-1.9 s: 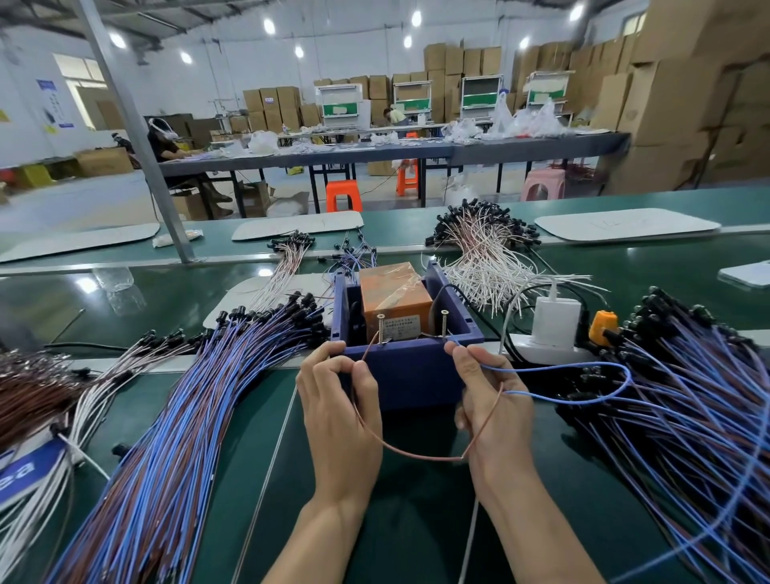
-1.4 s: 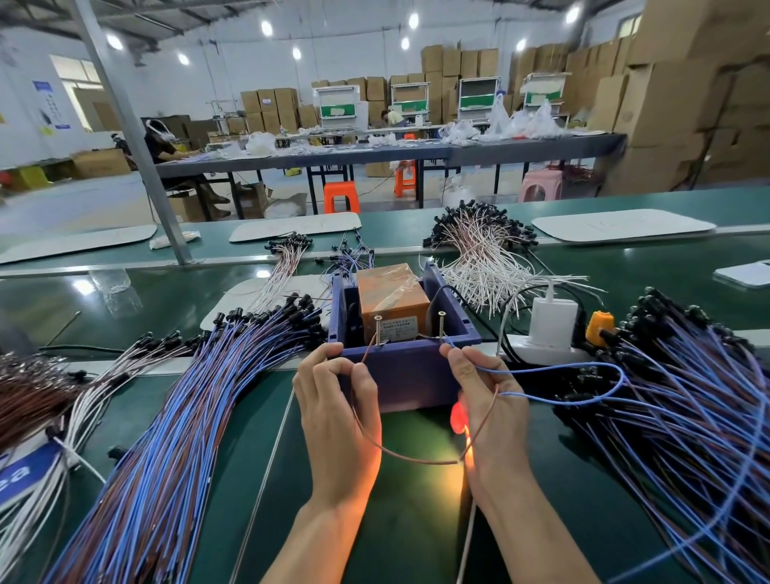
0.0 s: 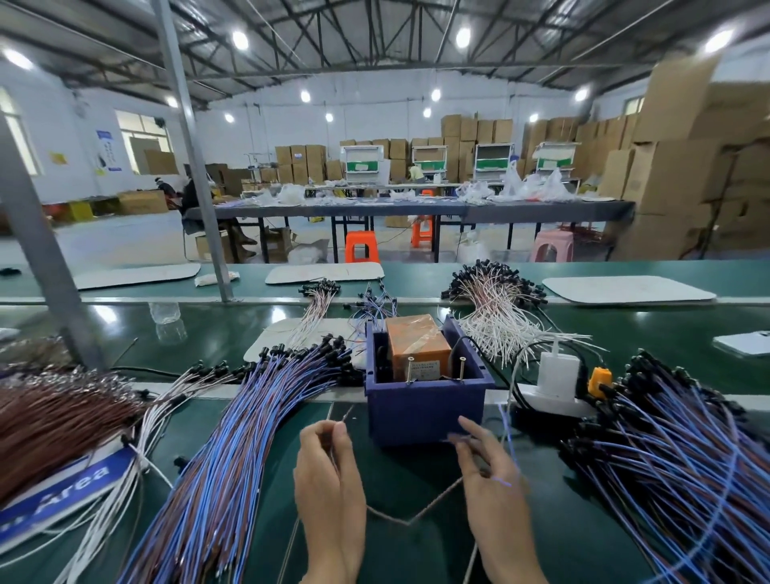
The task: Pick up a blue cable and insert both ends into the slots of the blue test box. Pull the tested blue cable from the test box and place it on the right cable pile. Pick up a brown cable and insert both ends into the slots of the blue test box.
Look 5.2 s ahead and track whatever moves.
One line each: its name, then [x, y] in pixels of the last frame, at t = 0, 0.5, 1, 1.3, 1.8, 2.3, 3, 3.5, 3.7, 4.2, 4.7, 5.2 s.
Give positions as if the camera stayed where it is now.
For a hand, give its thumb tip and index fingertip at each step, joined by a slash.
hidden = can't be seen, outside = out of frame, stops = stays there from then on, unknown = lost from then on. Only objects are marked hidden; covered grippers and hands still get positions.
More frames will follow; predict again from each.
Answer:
blue and brown cable with indicator lamp: [481, 477] [454, 486] [486, 441] [501, 428] [568, 341] [744, 466] hidden hidden hidden hidden hidden hidden
left hand: [341, 425]/[346, 430] [308, 487]/[319, 437] [483, 432]/[476, 463] [509, 353]/[516, 368] [491, 285]/[525, 300] [650, 395]/[667, 406] [363, 450]/[368, 461] [223, 395]/[227, 401] [240, 391]/[243, 397] [243, 388]/[233, 394] [227, 311]/[231, 315] [455, 454]/[451, 441]
right hand: [455, 444]/[452, 420] [480, 451]/[470, 440] [477, 383]/[473, 382] [541, 330]/[591, 262] [632, 387]/[598, 388] outside [432, 468]/[416, 457] [422, 464]/[411, 465] [427, 455]/[417, 456] [433, 445]/[425, 443] [441, 442]/[428, 447] [435, 448]/[475, 391]

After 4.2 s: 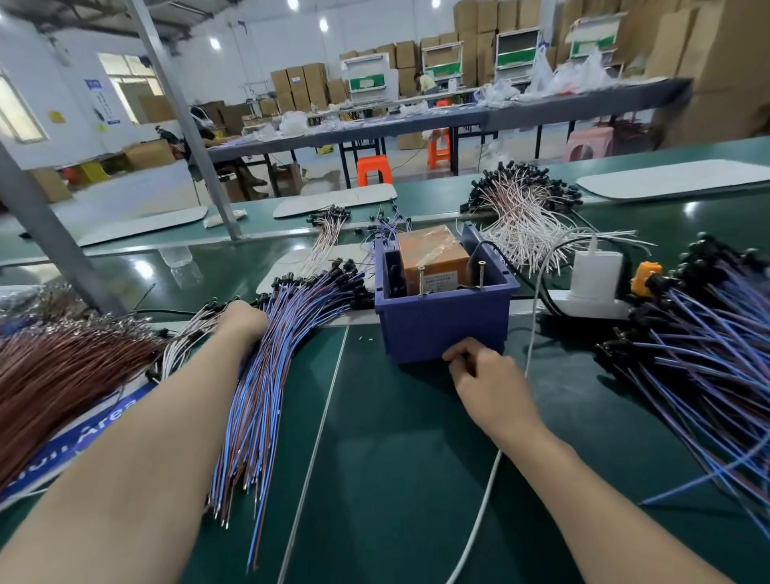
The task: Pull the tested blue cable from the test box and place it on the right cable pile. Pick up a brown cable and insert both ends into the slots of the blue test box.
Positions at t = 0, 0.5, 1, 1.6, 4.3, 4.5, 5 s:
blue and brown cable with indicator lamp: hidden hidden [468, 361] [471, 390] hidden [520, 374] [521, 348]
left hand: [256, 320]/[247, 327] [215, 237]/[221, 241] [473, 363]/[469, 350] [381, 405]/[394, 402] unknown
right hand: [454, 359]/[445, 358] [462, 356]/[448, 362] [453, 361]/[496, 296] [606, 348]/[596, 325] unknown

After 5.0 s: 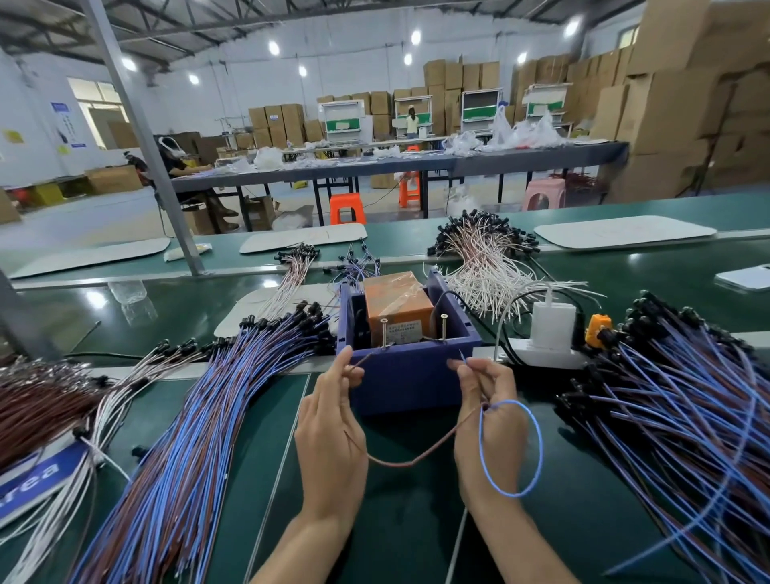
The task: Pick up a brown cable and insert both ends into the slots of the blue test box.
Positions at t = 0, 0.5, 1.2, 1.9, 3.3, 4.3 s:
blue and brown cable with indicator lamp: [482, 406] [473, 394] [471, 395] [470, 389] [469, 389] [478, 407]
left hand: [340, 383]/[347, 348] [347, 371]/[351, 372] [358, 374]/[360, 376] [360, 373]/[362, 377] [356, 373]/[358, 375] [364, 385]/[367, 387]
right hand: [464, 369]/[463, 368] [458, 355]/[455, 356] [450, 355]/[450, 358] [449, 349]/[449, 353] [450, 348]/[451, 354] [456, 367]/[454, 371]

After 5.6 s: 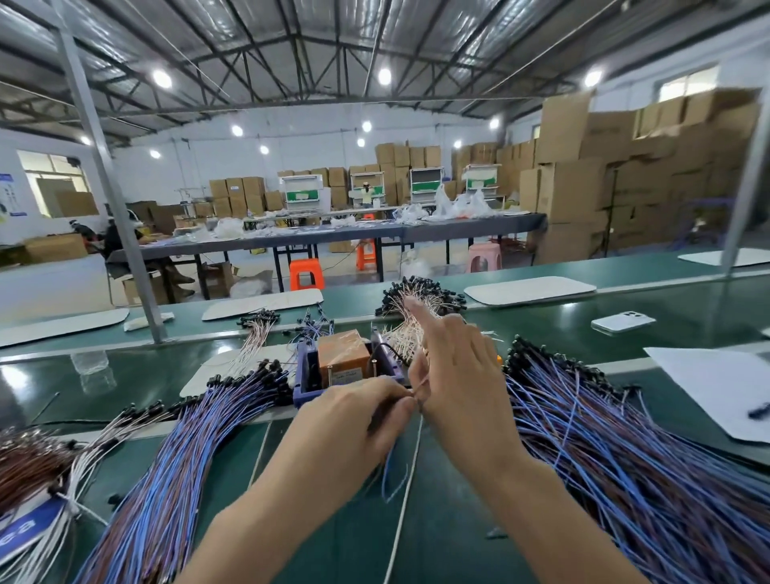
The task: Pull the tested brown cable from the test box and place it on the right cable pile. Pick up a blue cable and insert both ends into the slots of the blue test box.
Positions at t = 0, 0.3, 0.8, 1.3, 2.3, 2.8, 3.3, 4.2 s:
blue and brown cable with indicator lamp: [403, 415] [435, 314] [574, 378] hidden hidden hidden hidden hidden
blue and brown cable with indicator lamp: hidden hidden hidden hidden hidden hidden [152, 454] [183, 393]
left hand: [412, 397]/[414, 398] [407, 270]/[418, 277] [521, 322]/[526, 330] [439, 425]/[452, 429] [163, 429]/[160, 446] [144, 439]/[156, 439] [168, 416]/[181, 421] [195, 348]/[213, 347]
right hand: [420, 360]/[417, 296] [452, 337]/[420, 336] [614, 387]/[608, 394] [493, 414]/[484, 404] [357, 449]/[342, 451] [358, 448]/[342, 449] [358, 449]/[342, 451] [350, 436]/[366, 391]

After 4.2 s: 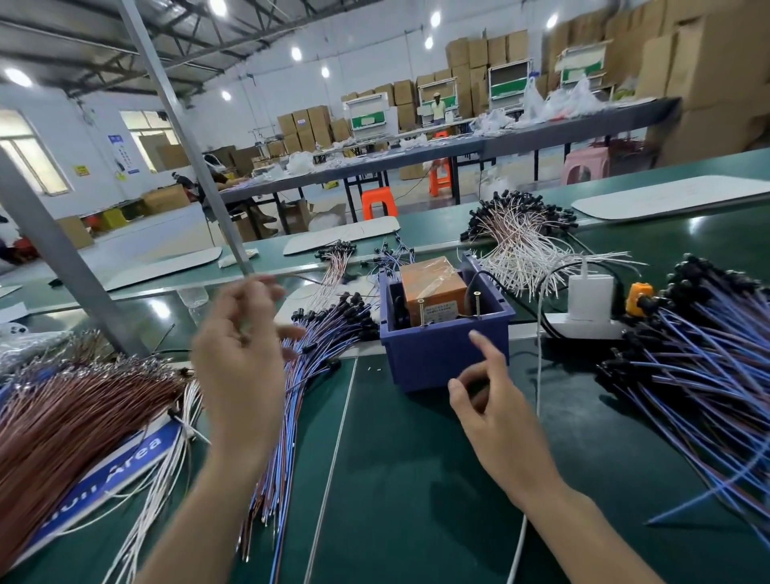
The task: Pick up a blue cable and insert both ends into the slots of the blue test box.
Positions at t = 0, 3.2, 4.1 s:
blue and brown cable with indicator lamp: [250, 337] hidden [516, 377]

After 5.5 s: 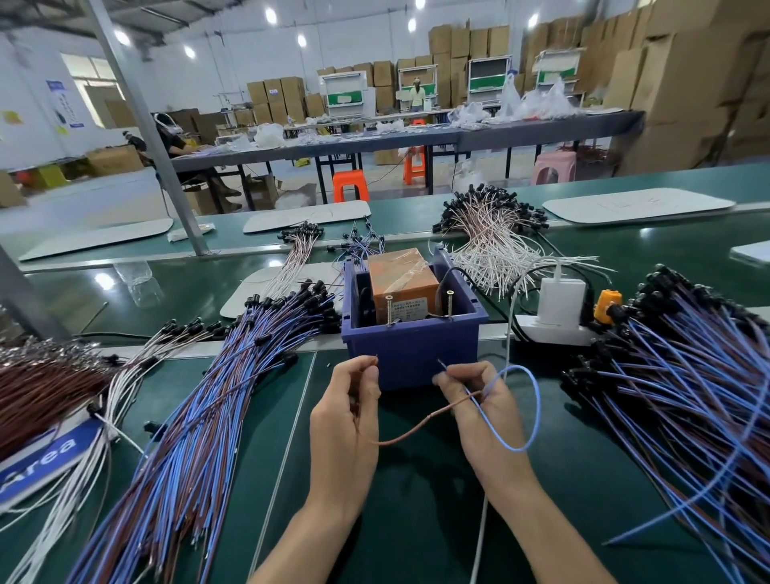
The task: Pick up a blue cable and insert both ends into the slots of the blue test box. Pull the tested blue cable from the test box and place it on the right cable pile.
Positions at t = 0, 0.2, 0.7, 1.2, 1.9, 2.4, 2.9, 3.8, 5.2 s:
blue and brown cable with indicator lamp: [476, 394] [481, 397] [483, 403] [458, 412] [467, 419] [466, 424] [463, 428] [461, 427] [427, 412]
left hand: [372, 370]/[379, 362] [371, 370]/[379, 361] [370, 361]/[368, 365] [375, 349]/[370, 350] [373, 344]/[370, 340] [380, 345]/[376, 345] [379, 337]/[376, 337] [384, 338]/[379, 336] [267, 437]/[281, 379]
right hand: [438, 376]/[444, 375] [449, 367]/[446, 365] [487, 359]/[472, 340] [474, 336]/[478, 328] [475, 330]/[472, 336] [469, 333]/[467, 337] [471, 330]/[465, 335] [468, 326]/[463, 329] [471, 426]/[433, 366]

